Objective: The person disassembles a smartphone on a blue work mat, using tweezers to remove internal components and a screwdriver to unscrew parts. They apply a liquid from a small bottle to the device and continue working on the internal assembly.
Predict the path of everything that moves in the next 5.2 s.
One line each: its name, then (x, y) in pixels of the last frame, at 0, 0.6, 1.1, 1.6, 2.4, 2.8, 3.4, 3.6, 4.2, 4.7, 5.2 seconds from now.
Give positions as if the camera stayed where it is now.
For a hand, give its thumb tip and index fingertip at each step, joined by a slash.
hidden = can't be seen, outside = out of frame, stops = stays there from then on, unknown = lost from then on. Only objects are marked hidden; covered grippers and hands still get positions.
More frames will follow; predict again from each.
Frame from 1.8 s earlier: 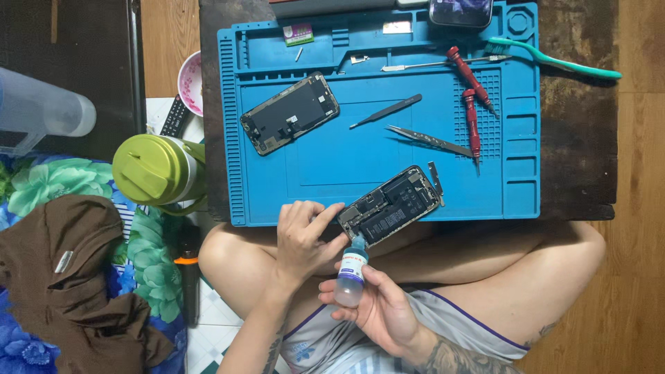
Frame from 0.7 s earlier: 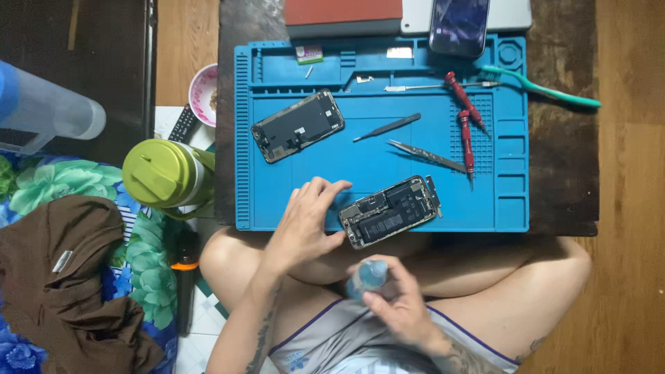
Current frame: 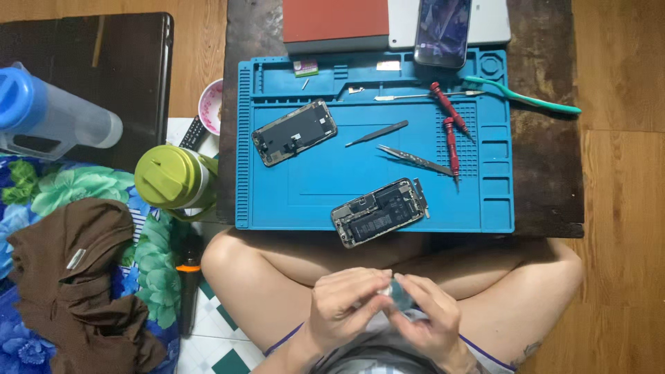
small dropper bottle of blue liquid: (398, 296) (424, 315) (513, 165) (531, 35) (531, 36) (536, 33) (536, 36) (536, 36) (538, 36) (539, 35) (533, 34)
opened smartphone body: (378, 213) (378, 213) (385, 208) (366, 192) (367, 194) (365, 195) (368, 215) (368, 218) (366, 219) (365, 212) (366, 212)
black L-shaped phone battery: (379, 219) (379, 219) (383, 214) (370, 199) (378, 199) (379, 199) hidden hidden hidden hidden hidden
left hand: (387, 298)/(387, 286) (414, 272)/(427, 257) (404, 264)/(385, 182) (361, 212)/(366, 165) (390, 217)/(379, 174) (390, 217)/(380, 177) (382, 217)/(383, 222) (398, 230)/(382, 222) (393, 232)/(383, 224) (386, 212)/(379, 213) (378, 213)/(378, 219)
right hand: (386, 305)/(399, 280) (443, 310)/(392, 264) (499, 171)/(511, 153) (516, 48)/(539, 39) (513, 54)/(537, 45) (518, 50)/(543, 39) (515, 52)/(541, 45) (515, 53)/(544, 48) (515, 52)/(543, 48) (516, 52)/(541, 43) (509, 55)/(540, 39)

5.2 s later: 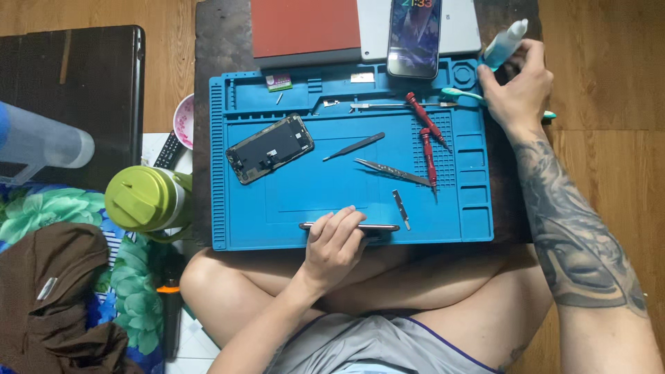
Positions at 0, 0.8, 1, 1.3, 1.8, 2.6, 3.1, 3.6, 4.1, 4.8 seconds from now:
opened smartphone body: (349, 226) (352, 223) (352, 221) (350, 222) (356, 229) (350, 230) (349, 229) (353, 218) (347, 215) (344, 214)
black L-shaped phone battery: hidden hidden hidden hidden hidden hidden (355, 252) (344, 256) (385, 276) outside
left hand: (359, 230)/(360, 235) (358, 238)/(355, 228) (358, 238)/(348, 227) (369, 243)/(355, 228) (361, 247)/(350, 239) (356, 232)/(349, 229) (355, 233)/(349, 229) (356, 210)/(351, 210) (342, 199)/(347, 192) (366, 313)/(365, 315)
right hand: (482, 65)/(510, 49) (371, 231)/(373, 227) (368, 227)/(374, 223) (375, 224)/(376, 227) (385, 227)/(380, 237) (376, 233)/(375, 246) (370, 234)/(372, 247) (371, 254)/(374, 261) (403, 270)/(414, 274) (404, 311)/(407, 314)

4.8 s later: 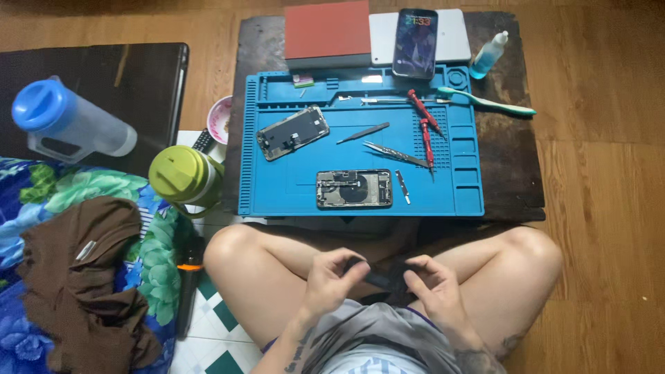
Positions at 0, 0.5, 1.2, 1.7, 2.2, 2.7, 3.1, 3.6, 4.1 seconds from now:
black L-shaped phone battery: (382, 278) (387, 298) (502, 161) (488, 131) stops
small narrow metal bracket: (403, 187) (403, 187) (403, 187) (403, 187) (403, 185) (403, 184) (402, 183) (462, 140) (449, 105)
silver metal tweezers: (397, 155) (397, 155) (397, 155) (397, 155) (397, 155) (397, 155) (397, 155) (406, 160) (373, 98)
left hand: (369, 266)/(368, 271) (380, 279)/(380, 282) (334, 222)/(316, 200) (350, 210)/(343, 180) (351, 208)/(333, 163) (350, 201)/(342, 157) (346, 197)/(333, 153) (393, 157)/(390, 143) (349, 102)/(346, 94)
right hand: (404, 275)/(406, 279) (403, 286)/(404, 305) (525, 164)/(525, 183) (461, 181)/(476, 162) (352, 220)/(366, 186) (338, 226)/(347, 189) (401, 194)/(412, 187) (466, 148)/(468, 149) (447, 119)/(453, 107)

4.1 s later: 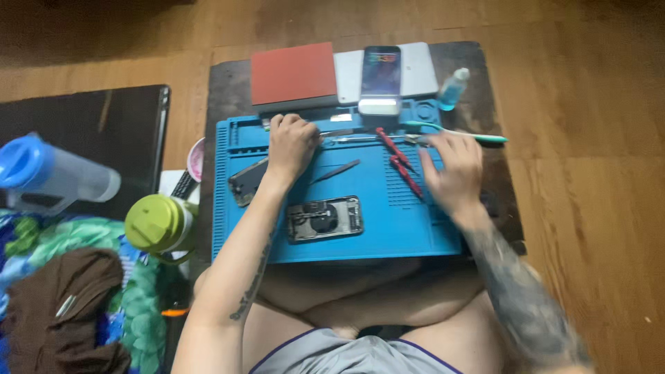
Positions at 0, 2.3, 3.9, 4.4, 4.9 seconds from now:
detached phone screen panel: (253, 182) (253, 182) (265, 169) (237, 136) (252, 134)
silver metal tweezers: (343, 134) (319, 134) stops
left hand: (320, 139)/(316, 132) (330, 310)/(345, 279) (257, 191)/(246, 161) (231, 161)/(219, 126) (284, 155)/(279, 133)
right hand: (418, 153)/(422, 142) (338, 336)/(328, 288) unknown

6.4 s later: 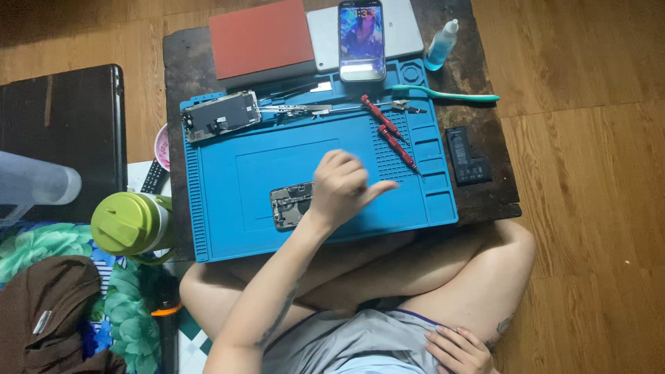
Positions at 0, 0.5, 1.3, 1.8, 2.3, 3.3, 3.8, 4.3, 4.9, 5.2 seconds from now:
opened smartphone body: (304, 206) (304, 206) (304, 206) (304, 206) (304, 206) (304, 206) (304, 206) (329, 194) (326, 179) (327, 182)
red precision screwdriver: (382, 117) (377, 119) (352, 172) (348, 173) (348, 173) (323, 119) (294, 94) stops
red precision screwdriver: (397, 148) (397, 148) (371, 163) (389, 204) (405, 296) (433, 220) (471, 215) (390, 145) (387, 106) (385, 118)
left hand: (395, 186)/(362, 187) (381, 130)/(388, 125) (371, 171)/(375, 164) (390, 222)/(393, 210) (388, 299)/(396, 287) (302, 119)/(303, 120) (341, 219)/(331, 165) (355, 214)/(362, 187) (347, 198)/(362, 171) (334, 200)/(360, 180)
right hand: (438, 370)/(425, 343) (443, 353)/(427, 344) (439, 356)/(427, 344) (435, 340)/(421, 331) (434, 301)/(448, 303) (428, 227)/(415, 228) (478, 209)/(457, 217) (378, 150)/(395, 114) (364, 124)/(402, 63) (366, 131)/(397, 78)

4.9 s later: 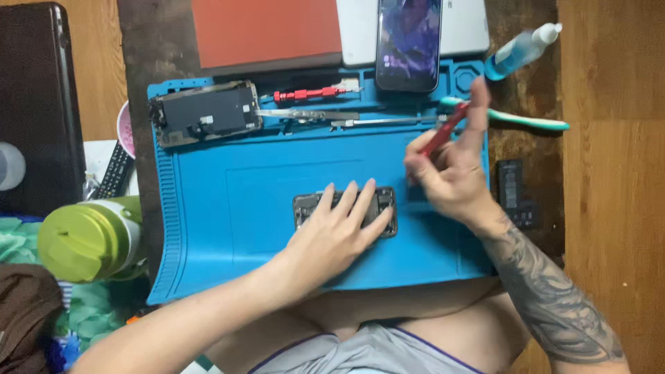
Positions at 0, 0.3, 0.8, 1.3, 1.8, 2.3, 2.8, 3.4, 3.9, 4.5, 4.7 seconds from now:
red precision screwdriver: (441, 137) (431, 146) (439, 162) (429, 170) (400, 193) (401, 187) (401, 182) (434, 167) (445, 172) (435, 190) (432, 191)
left hand: (369, 239)/(392, 210) (352, 240)/(388, 219) (356, 256)/(372, 182) (356, 246)/(361, 184) (355, 247)/(360, 184) (355, 247)/(360, 185) (355, 249)/(360, 184) (373, 225)/(367, 183) (396, 194)/(385, 192) (382, 240)/(389, 177) (367, 253)/(385, 179)
right hand: (405, 155)/(478, 85) (403, 160)/(458, 98) (413, 181)/(455, 144) (407, 182)/(444, 159) (386, 197)/(401, 196) (393, 202)/(411, 186) (399, 195)/(411, 188) (414, 182)/(460, 140) (423, 183)/(475, 151) (414, 202)/(458, 183) (413, 199)/(455, 186)

